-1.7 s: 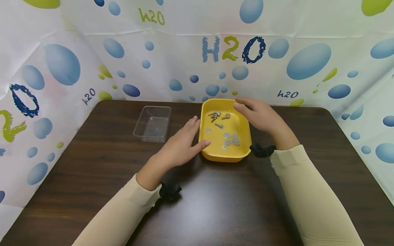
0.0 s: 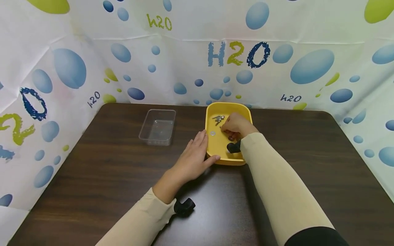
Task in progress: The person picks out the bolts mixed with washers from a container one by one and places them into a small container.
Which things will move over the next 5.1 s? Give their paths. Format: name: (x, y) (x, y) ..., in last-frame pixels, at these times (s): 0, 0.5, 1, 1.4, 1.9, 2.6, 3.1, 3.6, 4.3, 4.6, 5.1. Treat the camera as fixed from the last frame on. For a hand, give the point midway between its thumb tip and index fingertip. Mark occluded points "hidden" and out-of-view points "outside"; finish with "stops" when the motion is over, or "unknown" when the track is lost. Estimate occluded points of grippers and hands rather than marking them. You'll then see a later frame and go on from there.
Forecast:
silver hex bolt: (222, 127) (223, 125) (222, 119) (221, 119) (218, 118) (197, 106) (164, 122) (159, 137) hidden hidden hidden
right hand: (219, 131) (219, 127) (217, 120) (216, 121) (216, 119) (193, 108) (160, 123) (152, 136) (153, 138) stops

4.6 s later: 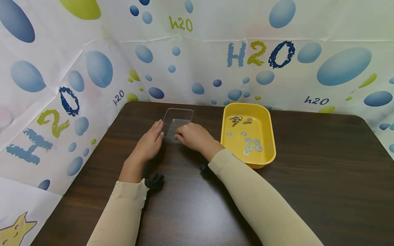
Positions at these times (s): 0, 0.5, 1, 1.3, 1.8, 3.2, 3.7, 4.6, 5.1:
left hand: (158, 128) (158, 127) (160, 123) (172, 122) (207, 138) unknown
right hand: (171, 138) (172, 138) (172, 128) (184, 115) (221, 107) (227, 126) (226, 126) (226, 125) (226, 133)

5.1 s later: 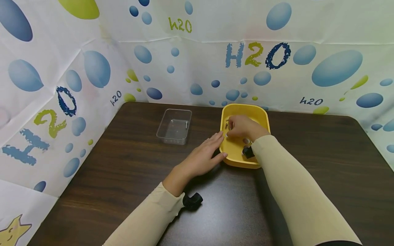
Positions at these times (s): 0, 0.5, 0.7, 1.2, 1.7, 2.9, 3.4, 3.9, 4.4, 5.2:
silver hex bolt: hidden hidden (228, 131) (229, 125) (226, 113) (181, 125) (178, 134) hidden hidden (173, 130)
right hand: (225, 133) (225, 138) (224, 136) (225, 128) (220, 116) (175, 126) (172, 136) (173, 137) (173, 138) (176, 128)

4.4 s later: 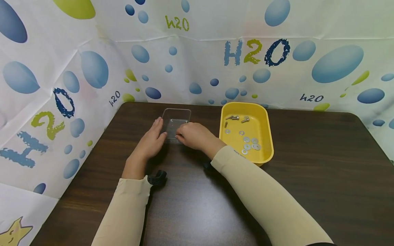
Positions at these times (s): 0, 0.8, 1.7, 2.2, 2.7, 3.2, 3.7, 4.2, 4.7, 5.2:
right hand: (172, 138) (175, 127) (206, 107) (222, 115) (221, 126) (220, 128) (222, 130) (221, 129) (222, 124) (222, 122)

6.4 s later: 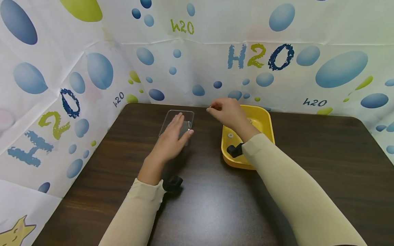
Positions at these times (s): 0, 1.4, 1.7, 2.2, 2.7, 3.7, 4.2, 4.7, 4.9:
left hand: (183, 123) (165, 127) (165, 127) (164, 127) (165, 127) (164, 127) (164, 126) (178, 124) (188, 126)
right hand: (203, 110) (174, 135) (174, 138) (174, 139) (174, 139) (174, 138) (175, 136) (186, 121) (197, 114)

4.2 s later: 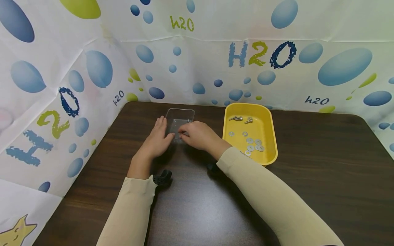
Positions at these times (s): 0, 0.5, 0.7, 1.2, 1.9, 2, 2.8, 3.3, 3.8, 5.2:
silver hex bolt: (249, 122) (249, 122) (249, 122) hidden hidden hidden (242, 124) (235, 128) hidden (232, 129)
left hand: (164, 125) (178, 122) (188, 125) (215, 139) (222, 144) stops
right hand: (175, 135) (186, 120) (197, 113) (226, 107) (237, 119) (239, 122) (236, 127) (230, 128) (231, 131) (228, 131)

